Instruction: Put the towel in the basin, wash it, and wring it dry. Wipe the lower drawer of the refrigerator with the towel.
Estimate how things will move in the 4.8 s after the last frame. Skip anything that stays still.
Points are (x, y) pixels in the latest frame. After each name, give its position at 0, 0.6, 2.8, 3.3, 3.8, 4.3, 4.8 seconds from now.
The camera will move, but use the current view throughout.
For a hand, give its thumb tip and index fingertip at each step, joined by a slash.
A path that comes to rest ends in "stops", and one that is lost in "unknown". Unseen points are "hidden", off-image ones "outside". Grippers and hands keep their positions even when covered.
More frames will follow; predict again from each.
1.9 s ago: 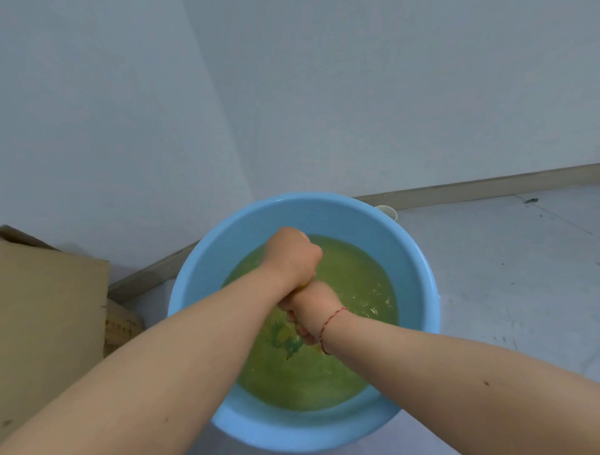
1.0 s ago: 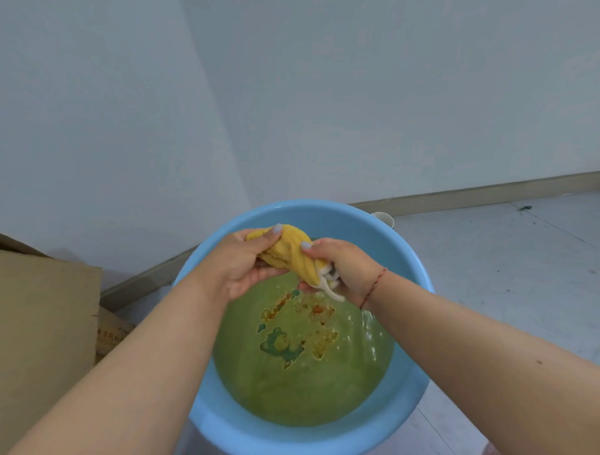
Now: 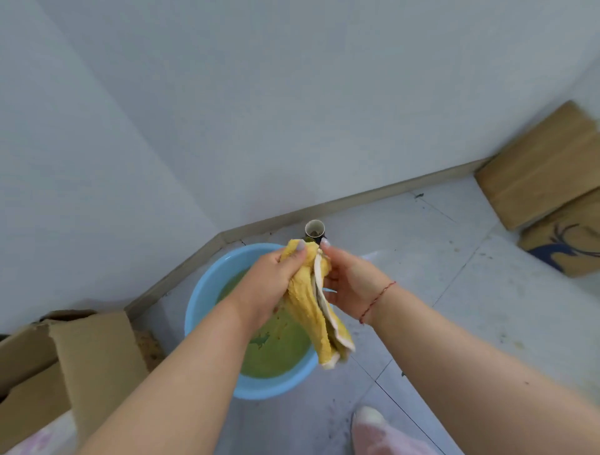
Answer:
yellow towel with white trim: (313, 298) (473, 274) outside outside hidden hidden outside
left hand: (309, 243)/(323, 260) (458, 224)/(456, 240) outside outside outside outside outside
right hand: (317, 245)/(311, 265) (494, 247)/(477, 236) unknown

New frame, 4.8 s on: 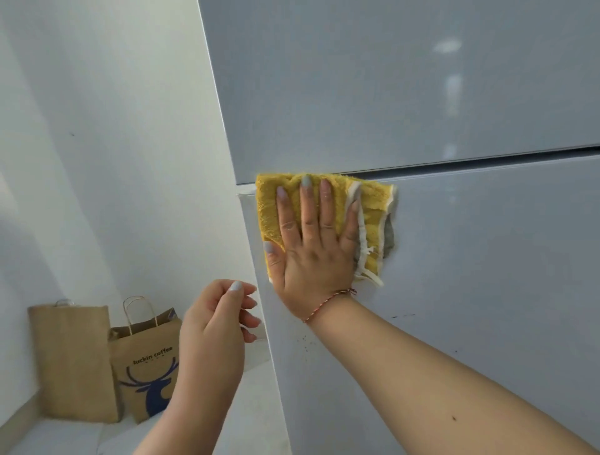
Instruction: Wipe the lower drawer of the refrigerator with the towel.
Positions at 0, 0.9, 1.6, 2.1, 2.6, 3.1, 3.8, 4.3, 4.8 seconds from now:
yellow towel with white trim: (323, 220) (378, 259) outside outside (536, 164) (272, 213) (561, 190) outside (569, 249)
white lower refrigerator door: (441, 324) (457, 322) (452, 306) (476, 312) (475, 313) (503, 292) (465, 311) (457, 307) (424, 316)
left hand: (234, 285)/(257, 291) (229, 192)/(247, 190) (231, 200)/(243, 225) (216, 241)/(234, 248) (218, 242)/(245, 231) (173, 215)/(240, 233) (224, 211)/(241, 208) (230, 187)/(227, 221) (245, 241)/(260, 231)
right hand: (272, 235)/(288, 189) (370, 275)/(350, 261) outside outside (527, 186)/(509, 185) (229, 195)/(217, 204) (565, 157)/(520, 156) outside outside/(592, 208)

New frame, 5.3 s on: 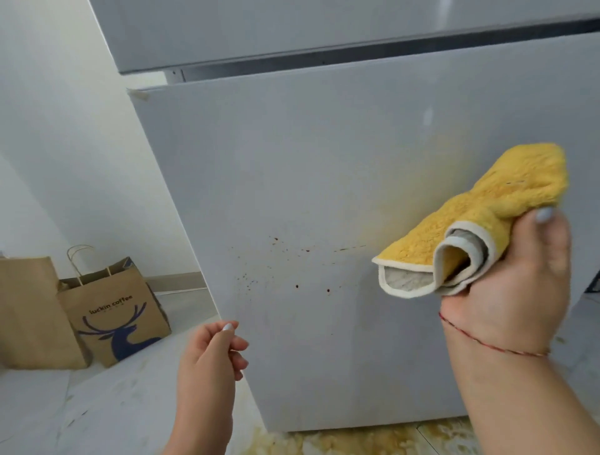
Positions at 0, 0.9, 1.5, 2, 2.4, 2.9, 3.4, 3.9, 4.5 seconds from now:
yellow towel with white trim: (473, 220) (221, 197) (368, 185) (325, 250) (463, 258) (271, 290) (509, 188) (518, 208) (581, 234)
left hand: (226, 329)/(239, 324) (141, 215)/(155, 210) (149, 199)/(191, 210) (147, 201)/(186, 211) (151, 202)/(191, 211) (150, 202)/(190, 210) (364, 215)/(355, 194) (448, 199)/(432, 167) (443, 228)/(433, 212)
right hand: (537, 202)/(523, 183) (201, 243)/(171, 205) (308, 216)/(318, 169) (310, 286)/(289, 257) (426, 246)/(475, 236) (266, 309)/(237, 299) (449, 220)/(468, 173) (453, 225)/(500, 180) (547, 226)/outside

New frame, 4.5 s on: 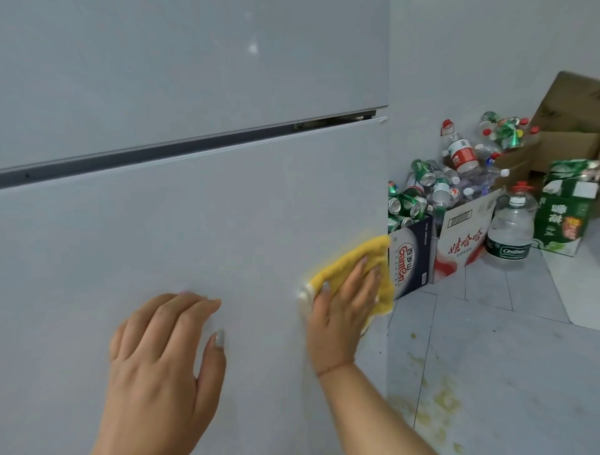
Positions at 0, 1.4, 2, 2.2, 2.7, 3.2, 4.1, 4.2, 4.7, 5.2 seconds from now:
yellow towel with white trim: (354, 277) (325, 300) (228, 373) (221, 393) (371, 329) (237, 398) outside outside (254, 417) outside
left hand: (211, 328)/(211, 305) outside outside (128, 448)/(134, 437) (141, 453)/(133, 414) outside/(62, 442) outside outside outside outside
right hand: (330, 278)/(367, 259) (292, 320)/(319, 277) (173, 413)/(185, 363) (205, 428)/(176, 422) (356, 324)/(386, 307) (191, 421)/(234, 372) outside outside (222, 447)/(227, 407) outside/(218, 431)

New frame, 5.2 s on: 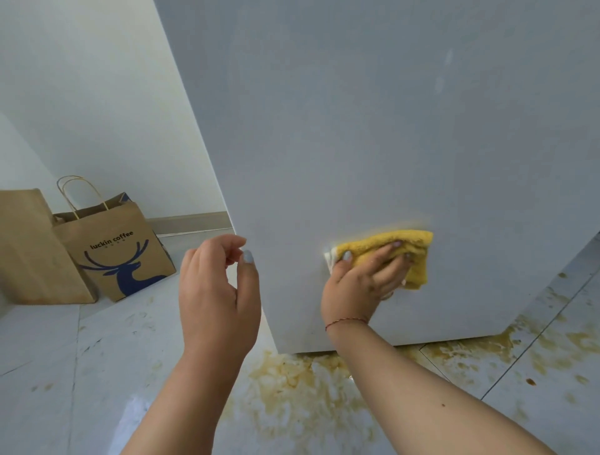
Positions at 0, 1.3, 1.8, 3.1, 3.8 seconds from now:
yellow towel with white trim: (384, 257) (527, 259) (510, 285) (341, 386) (307, 399)
left hand: (242, 252)/(243, 241) (337, 258)/(334, 247) (354, 282)/(352, 279) (315, 363)/(316, 371) (268, 377)/(294, 385)
right hand: (350, 249)/(394, 243) (494, 264)/(533, 242) (530, 275)/(523, 285) (360, 332)/(333, 363) (339, 370)/(331, 387)

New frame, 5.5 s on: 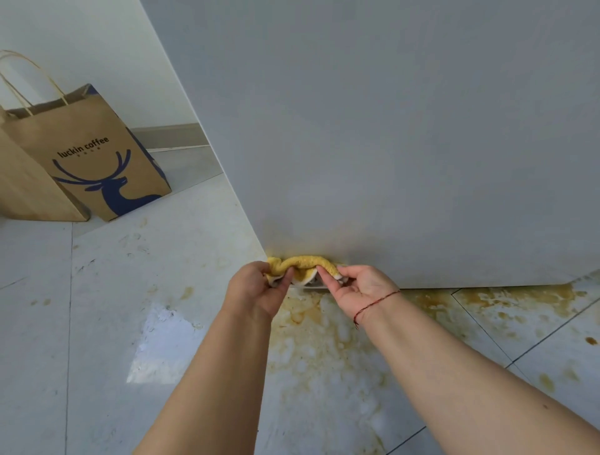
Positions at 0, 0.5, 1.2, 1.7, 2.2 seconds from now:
yellow towel with white trim: (304, 268) (351, 207) (358, 270) (367, 292) (417, 269)
left hand: (274, 268)/(280, 260) (309, 209)/(306, 202) (336, 280)/(338, 266) (351, 298)/(361, 284) (384, 265)/(390, 265)
right hand: (329, 268)/(327, 260) (395, 202)/(392, 191) (383, 273)/(383, 265) (385, 295)/(382, 285) (454, 265)/(437, 262)

